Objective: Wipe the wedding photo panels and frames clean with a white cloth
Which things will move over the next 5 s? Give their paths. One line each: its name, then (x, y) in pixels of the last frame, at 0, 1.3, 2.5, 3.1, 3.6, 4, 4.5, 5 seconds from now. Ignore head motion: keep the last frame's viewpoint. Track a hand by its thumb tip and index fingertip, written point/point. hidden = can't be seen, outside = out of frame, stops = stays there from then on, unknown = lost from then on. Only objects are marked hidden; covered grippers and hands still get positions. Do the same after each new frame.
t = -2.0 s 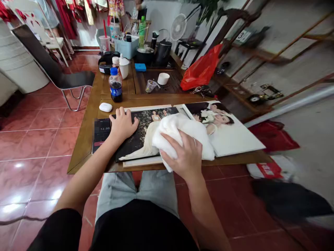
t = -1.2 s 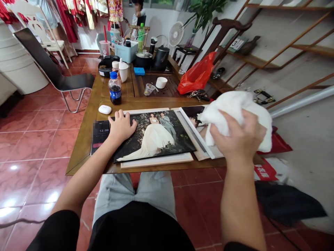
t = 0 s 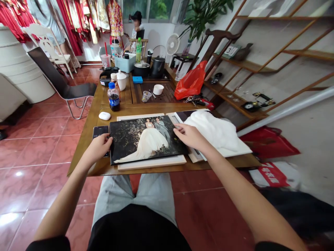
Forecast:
white cloth: (215, 132) (215, 132) (215, 132) (215, 132) (207, 130) (184, 136) (156, 144) (150, 127)
dark wedding photo panel with white back and stand: (148, 139) (163, 138) (150, 143) stops
right hand: (174, 130)/(171, 126) (198, 138)/(200, 133) (181, 139)/(174, 141) (191, 138)/(186, 131) (194, 133)/(197, 120) (193, 147)/(195, 129) (162, 161)/(159, 139) (150, 135)/(150, 120)

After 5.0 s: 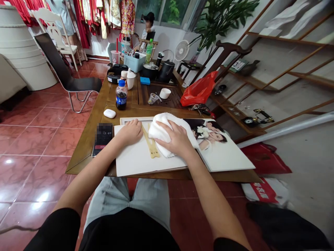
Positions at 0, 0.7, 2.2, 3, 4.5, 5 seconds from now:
white cloth: (171, 132) (175, 145) (174, 141) (147, 159) (147, 155) (171, 152)
right hand: (156, 138)/(157, 123) (162, 152)/(161, 136) (159, 144)/(161, 130) (132, 177)/(126, 160) (128, 176)/(124, 159) (157, 165)/(155, 150)

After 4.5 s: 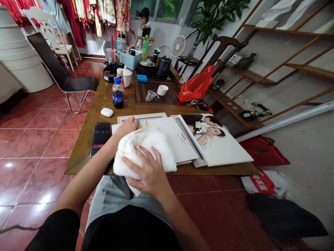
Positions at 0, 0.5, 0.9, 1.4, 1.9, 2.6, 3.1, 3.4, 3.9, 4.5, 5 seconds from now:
white cloth: (144, 152) (168, 148) (177, 144) (166, 125) (160, 122) (165, 138) (176, 150) (175, 140) (175, 135) (179, 152) (143, 157)
right hand: (126, 174)/(122, 157) (155, 162)/(153, 148) (162, 152)/(162, 138) (150, 128)/(151, 117) (145, 128)/(143, 119) (154, 150)/(147, 137) (164, 169)/(156, 156) (163, 148)/(159, 136) (162, 141)/(160, 130) (165, 166)/(160, 152) (126, 184)/(120, 165)

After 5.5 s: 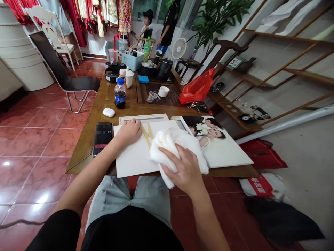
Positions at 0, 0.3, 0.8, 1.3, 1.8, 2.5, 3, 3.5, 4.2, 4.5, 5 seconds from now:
white cloth: (176, 150) (184, 150) (146, 153) (187, 150) (159, 155) (182, 159) (178, 138) (172, 126) (182, 147) (172, 130) (164, 123)
right hand: (163, 163)/(159, 149) (168, 159)/(167, 145) (128, 177)/(124, 160) (170, 159)/(169, 145) (143, 176)/(139, 159) (167, 175)/(163, 161) (163, 145)/(162, 133) (157, 132)/(158, 121) (166, 156)/(164, 142) (157, 136)/(157, 125) (149, 127)/(149, 117)

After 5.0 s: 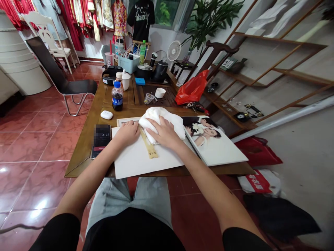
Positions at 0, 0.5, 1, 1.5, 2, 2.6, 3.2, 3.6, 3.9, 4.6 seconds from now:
white cloth: (161, 123) (168, 137) (178, 153) (176, 145) (169, 127) (178, 146) (174, 129) (185, 149) (179, 148) (140, 158)
right hand: (147, 128)/(146, 119) (155, 147)/(151, 134) (165, 168)/(158, 153) (164, 158)/(158, 144) (154, 132)/(154, 121) (163, 156)/(161, 142) (160, 135)/(160, 124) (169, 157)/(167, 143) (166, 156)/(161, 144) (124, 182)/(118, 164)

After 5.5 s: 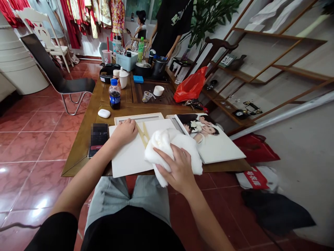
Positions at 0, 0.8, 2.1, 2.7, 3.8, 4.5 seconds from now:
white cloth: (172, 151) (157, 121) (168, 124) (183, 145) (141, 155) (178, 150)
right hand: (157, 162)/(152, 149) (143, 126)/(142, 116) (154, 128)/(154, 117) (167, 155)/(165, 141) (124, 177)/(121, 160) (163, 159)/(162, 145)

